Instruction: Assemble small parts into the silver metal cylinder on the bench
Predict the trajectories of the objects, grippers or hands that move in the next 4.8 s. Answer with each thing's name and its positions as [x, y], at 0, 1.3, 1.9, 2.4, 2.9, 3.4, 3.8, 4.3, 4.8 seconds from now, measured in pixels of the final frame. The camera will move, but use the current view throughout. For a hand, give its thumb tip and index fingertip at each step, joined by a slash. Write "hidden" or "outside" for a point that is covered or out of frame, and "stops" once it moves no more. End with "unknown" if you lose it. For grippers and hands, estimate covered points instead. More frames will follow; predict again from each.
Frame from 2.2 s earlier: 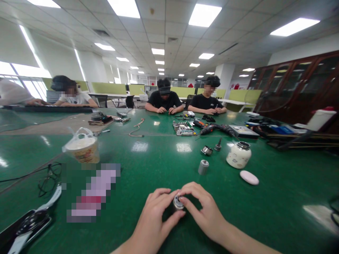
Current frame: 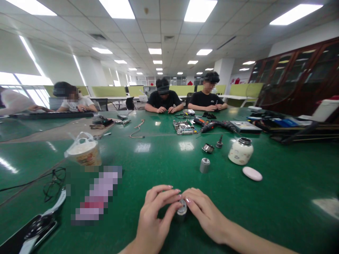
left hand: [176, 202]/[178, 194] [185, 220]/[179, 206] [183, 216]/[178, 204] [183, 216]/[179, 204] [178, 207]/[184, 198] [164, 189]/[165, 186] [166, 191]/[169, 185] [179, 207]/[183, 193] [183, 216]/[181, 203]
right hand: [185, 199]/[179, 209] [188, 187]/[186, 186] [194, 180]/[192, 180] [179, 201]/[176, 201] [188, 214]/[176, 194] [182, 222]/[173, 201] [181, 222]/[173, 203] [184, 219]/[176, 193] [182, 208]/[175, 202]

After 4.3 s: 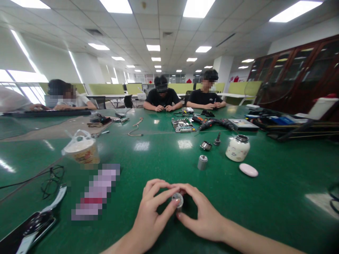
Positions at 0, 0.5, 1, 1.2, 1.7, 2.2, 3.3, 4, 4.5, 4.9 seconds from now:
left hand: [176, 202]/[181, 189] [181, 211]/[179, 199] [184, 214]/[179, 200] [184, 214]/[179, 198] [185, 214]/[181, 196] [185, 214]/[183, 196] [178, 213]/[182, 199] [174, 196]/[177, 196] [172, 189]/[173, 184] [156, 180]/[156, 174]
right hand: [181, 213]/[174, 189] [179, 203]/[173, 197] [182, 186]/[181, 186] [190, 179]/[189, 179] [190, 175]/[187, 174] [181, 192]/[176, 192] [187, 197]/[179, 195] [185, 209]/[174, 196] [185, 211]/[175, 197] [183, 213]/[175, 198]

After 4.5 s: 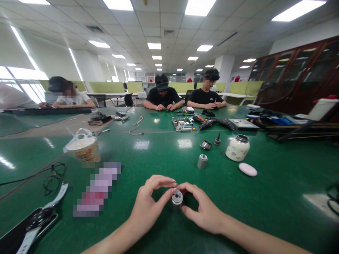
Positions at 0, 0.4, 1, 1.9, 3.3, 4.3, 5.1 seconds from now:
left hand: [172, 187]/[173, 182] [156, 179]/[156, 173] [175, 197]/[172, 181] [178, 208]/[180, 193] [180, 208]/[182, 192] [178, 208]/[179, 196] [181, 209]/[182, 197]
right hand: [185, 209]/[175, 195] [182, 210]/[175, 195] [177, 210]/[174, 196] [185, 193]/[181, 195] [179, 194]/[175, 193] [176, 236]/[179, 229] [180, 197]/[179, 202]

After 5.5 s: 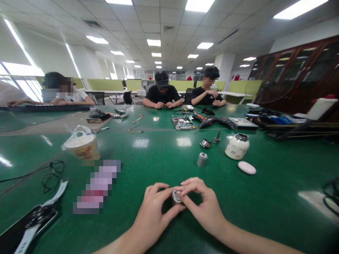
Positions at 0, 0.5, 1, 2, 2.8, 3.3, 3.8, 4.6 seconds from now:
left hand: [181, 206]/[182, 192] [178, 205]/[183, 187] [166, 180]/[169, 176] [175, 197]/[178, 175] [179, 205]/[182, 193] [180, 206]/[179, 194] [181, 207]/[179, 195] [180, 206]/[182, 191]
right hand: [181, 193]/[181, 196] [187, 208]/[176, 186] [177, 211]/[173, 194] [182, 210]/[174, 187] [180, 197]/[175, 191] [188, 177]/[187, 174] [188, 177]/[186, 176] [179, 192]/[178, 195]

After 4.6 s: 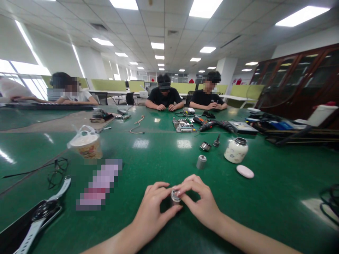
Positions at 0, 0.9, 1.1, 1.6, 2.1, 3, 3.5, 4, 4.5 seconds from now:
left hand: [179, 206]/[181, 192] [176, 207]/[183, 200] [176, 206]/[185, 195] [163, 184]/[169, 177] [164, 183]/[167, 180] [178, 203]/[175, 183] [179, 205]/[174, 197] stops
right hand: [178, 192]/[177, 195] [185, 198]/[176, 187] [187, 198]/[175, 191] [185, 196]/[173, 192] [183, 197]/[174, 193] [185, 190]/[179, 181] [177, 192]/[175, 190] [188, 182]/[185, 176] [177, 194]/[174, 192]

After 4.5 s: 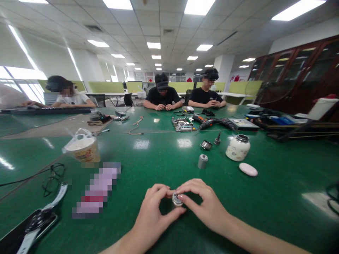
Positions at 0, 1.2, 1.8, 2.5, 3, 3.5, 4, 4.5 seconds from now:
left hand: [181, 208]/[176, 199] [181, 208]/[178, 191] [166, 184]/[168, 181] [179, 197]/[182, 193] [180, 199]/[181, 187] [164, 183]/[165, 175] [172, 187]/[172, 181] [177, 198]/[182, 189]
right hand: [178, 198]/[175, 196] [190, 182]/[186, 197] [185, 186]/[183, 195] [183, 188]/[182, 197] stops

